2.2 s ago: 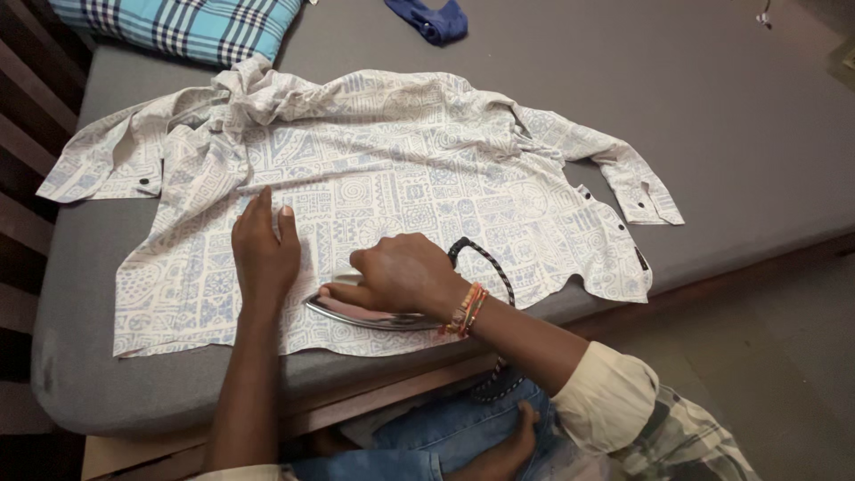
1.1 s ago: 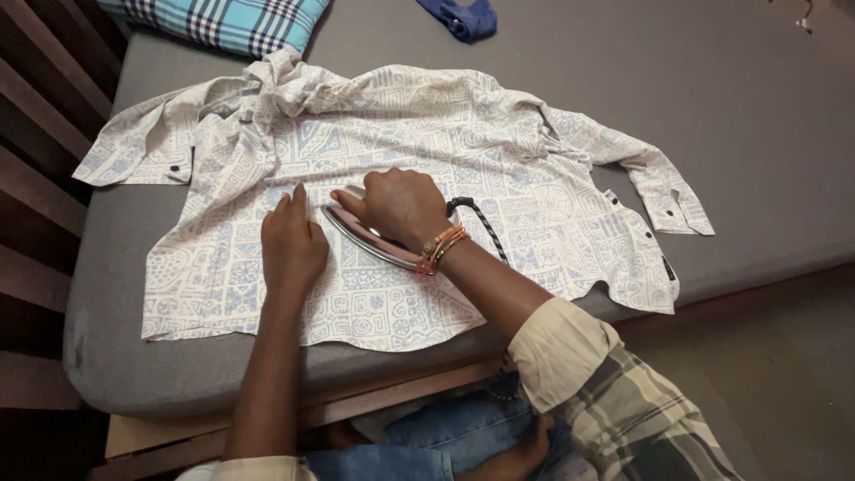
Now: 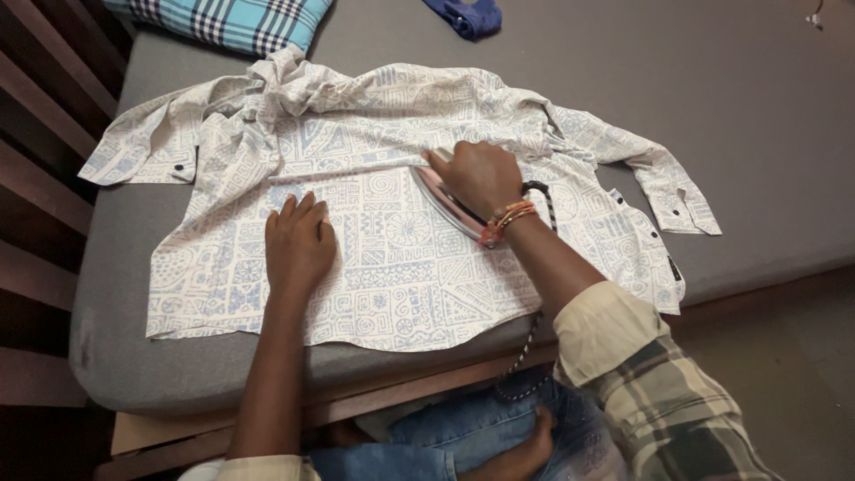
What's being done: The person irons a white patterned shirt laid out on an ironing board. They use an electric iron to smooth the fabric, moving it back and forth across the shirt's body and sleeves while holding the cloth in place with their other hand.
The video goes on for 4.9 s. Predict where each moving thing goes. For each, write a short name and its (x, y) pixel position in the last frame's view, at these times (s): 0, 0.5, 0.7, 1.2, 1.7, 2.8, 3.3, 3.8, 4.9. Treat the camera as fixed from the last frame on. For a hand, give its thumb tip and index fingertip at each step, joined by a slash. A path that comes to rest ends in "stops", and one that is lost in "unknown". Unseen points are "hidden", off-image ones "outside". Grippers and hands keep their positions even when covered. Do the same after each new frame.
electric iron: (461, 204) (496, 210) (499, 219) (506, 244) (503, 275) (453, 313) (409, 317) (365, 319) (460, 289)
left hand: (324, 223)/(322, 206) (323, 226)/(322, 208) (323, 225)/(322, 209) (322, 228)/(322, 211) (322, 230)/(322, 212) (292, 217)/(286, 194) (286, 210)/(283, 185) (272, 206)/(269, 184) (295, 216)/(291, 199)
right hand: (425, 156)/(462, 182) (466, 163)/(503, 181) (469, 177)/(507, 192) (477, 231)/(512, 232) (479, 278)/(505, 263) (417, 315)/(465, 302) (361, 317)/(416, 300) (310, 318)/(375, 304) (424, 279)/(468, 278)

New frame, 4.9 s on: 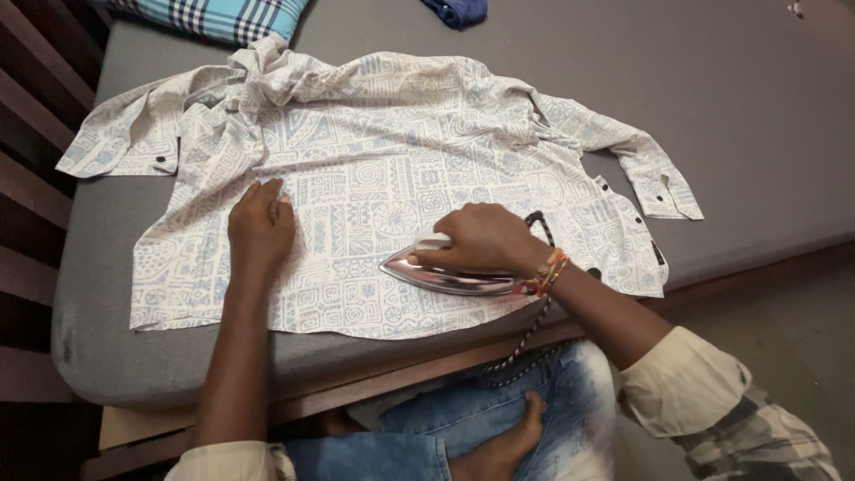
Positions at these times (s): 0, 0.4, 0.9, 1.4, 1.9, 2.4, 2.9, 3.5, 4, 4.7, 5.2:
electric iron: (450, 271) (504, 252) (518, 242) (493, 260) (422, 286) (351, 302) (305, 302) (256, 289) (256, 260) (250, 241) (252, 270)
left hand: (283, 200)/(278, 182) (284, 204)/(281, 185) (307, 218)/(301, 206) (324, 272)/(289, 231) (337, 318)/(265, 257) (323, 330)/(228, 275) (310, 321)/(201, 295) (295, 319)/(197, 294) (255, 301)/(202, 291) (162, 217)/(159, 192) (107, 206)/(120, 186)
right hand: (415, 261)/(458, 260) (471, 232)/(509, 242) (483, 215)/(528, 232) (460, 240)/(495, 244) (380, 272)/(432, 273) (301, 290)/(359, 283) (238, 289)/(315, 280) (185, 263)/(256, 262) (187, 220)/(256, 227) (181, 190)/(244, 203) (171, 246)/(240, 252)

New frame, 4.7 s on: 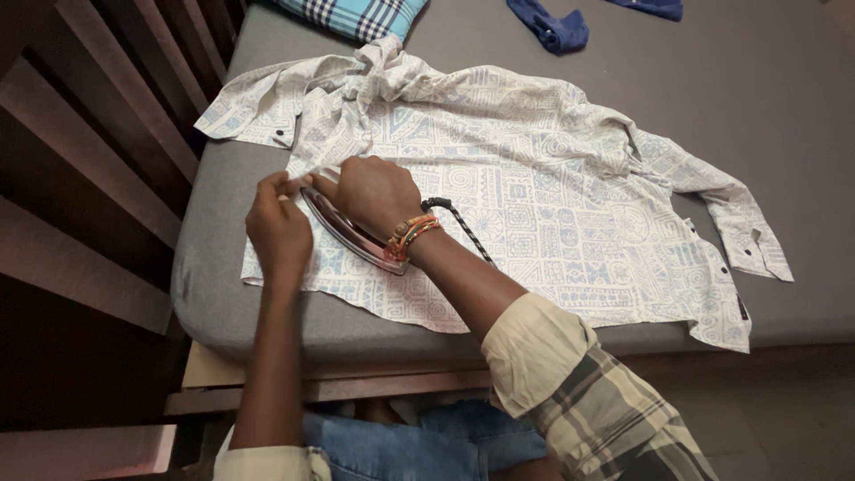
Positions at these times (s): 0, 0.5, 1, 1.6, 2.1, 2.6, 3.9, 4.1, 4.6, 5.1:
electric iron: (354, 230) (356, 259) (363, 260) (341, 217) (341, 207) (379, 209) (535, 211) (564, 214) (613, 222) (642, 249)
left hand: (282, 196)/(283, 174) (246, 180)/(252, 164) (234, 181)/(245, 163) (252, 178)/(263, 164) (315, 204)/(299, 176) (319, 203)/(292, 175) (320, 208)/(294, 179) (320, 209)/(294, 181) (318, 212)/(293, 185) (315, 217)/(293, 190)
right hand: (310, 175)/(354, 195) (296, 223)/(345, 238) (326, 229)/(346, 228) (322, 171)/(346, 169) (328, 159)/(349, 159) (361, 161)/(381, 160) (512, 162)/(528, 171) (541, 167)/(556, 177) (592, 179)/(609, 187) (588, 214)/(611, 214)

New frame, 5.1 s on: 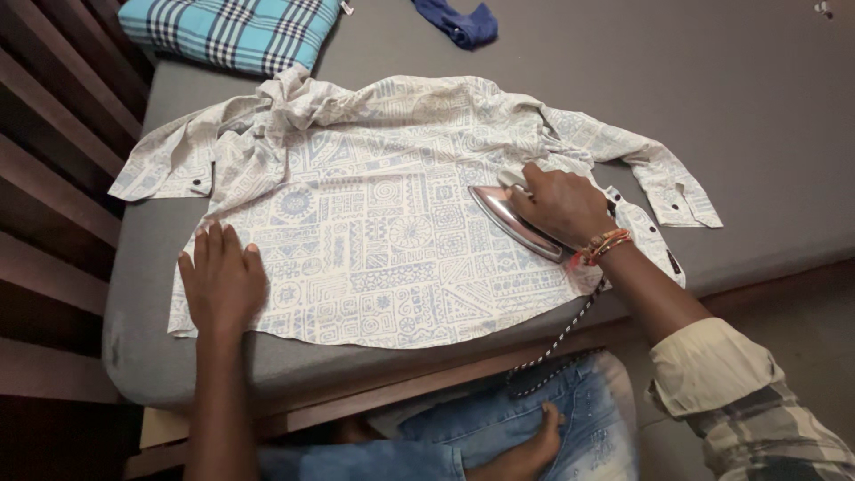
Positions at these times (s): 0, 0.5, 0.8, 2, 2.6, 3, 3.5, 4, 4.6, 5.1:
electric iron: (524, 222) (515, 248) (512, 260) (573, 280) (573, 280) (560, 292) (532, 279) (429, 300) (411, 257) (404, 284)
white patterned shirt: (410, 206) (410, 206) (410, 206) (410, 216) (414, 234) (415, 241) (411, 241) (421, 241) stops
left hand: (250, 248)/(224, 226) (255, 338)/(249, 301) (242, 328)/(238, 313) (237, 403)/(237, 363) (277, 416)/(266, 404) (334, 396)/(326, 375) (451, 371)/(459, 341) (464, 396)/(468, 381) (264, 274)/(222, 265) (212, 282)/(203, 292)
right hand: (510, 194)/(534, 189) (494, 229)/(520, 221) (496, 252)/(503, 210) (673, 309)/(663, 292) (702, 317)/(689, 288) (554, 289)/(548, 243) (544, 262)/(535, 232) (423, 280)/(425, 268) (404, 231)/(418, 232) (387, 272)/(399, 259)

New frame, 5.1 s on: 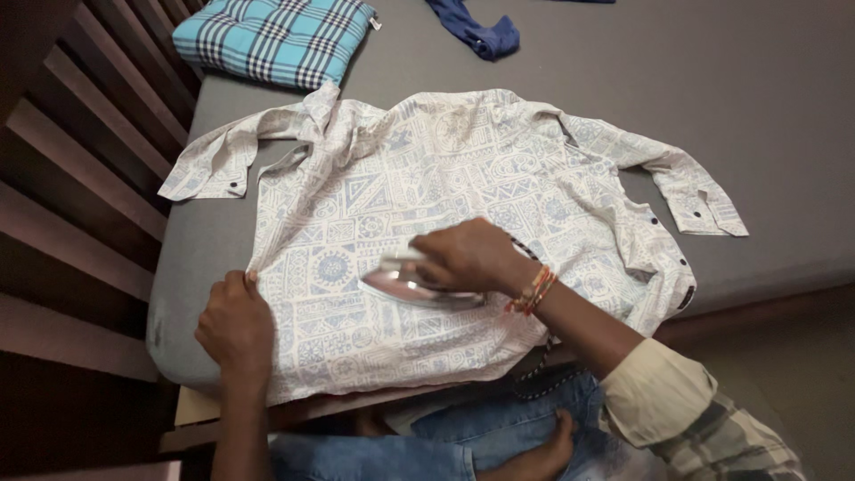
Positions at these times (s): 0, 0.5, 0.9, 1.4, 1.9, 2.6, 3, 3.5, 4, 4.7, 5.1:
electric iron: (425, 281) (393, 304) (383, 262) (368, 275) (365, 275) (353, 279) (341, 265) (345, 271) (427, 299) (395, 308) (334, 315)
white patterned shirt: (445, 240) (445, 242) (440, 243) (433, 235) stops
left hand: (251, 277)/(243, 286) (251, 279)/(241, 288) (229, 254)/(226, 269) (260, 202)/(243, 203) (199, 200)/(187, 209) (294, 196)/(286, 203) (286, 222)/(291, 215) (281, 245)/(279, 227) (274, 308)/(261, 290) (230, 393)/(231, 394) (207, 397)/(206, 399)
right hand: (410, 270)/(422, 257) (374, 283)/(397, 276) (365, 236)/(386, 234) (352, 262)/(371, 253) (351, 264)/(364, 255) (335, 260)/(360, 252) (316, 235)/(336, 232) (330, 252)/(356, 245) (429, 289)/(446, 275) (389, 299)/(411, 283) (323, 305)/(344, 286)

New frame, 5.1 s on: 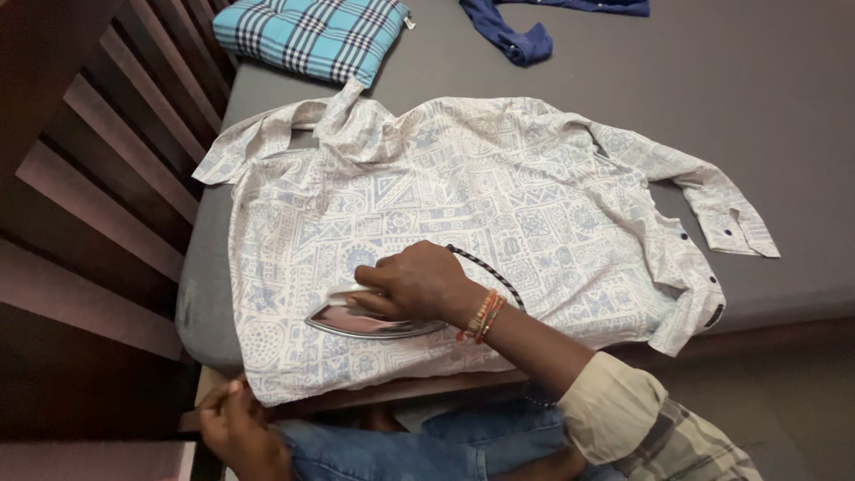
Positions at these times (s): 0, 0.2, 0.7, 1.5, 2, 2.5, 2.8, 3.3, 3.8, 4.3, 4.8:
electric iron: (374, 314) (360, 310) (339, 283) (363, 291) (420, 301) (387, 269) (372, 246) (367, 212) (373, 198) (393, 235) (434, 296)
left hand: (233, 384)/(232, 387) (231, 340)/(229, 337) (237, 336)/(237, 346) (302, 203)/(300, 199) (320, 210)/(323, 211) (289, 209)/(305, 202) (310, 207)/(316, 198) (322, 203)/(312, 191) (321, 203)/(310, 191) stops
right hand: (355, 302)/(375, 286) (337, 299)/(362, 285) (307, 260)/(337, 254) (330, 263)/(355, 258) (398, 275)/(422, 271) (363, 239)/(388, 238) (348, 209)/(373, 211) (347, 172)/(372, 178) (355, 160)/(379, 165) (372, 206)/(393, 207) (424, 271)/(450, 269)

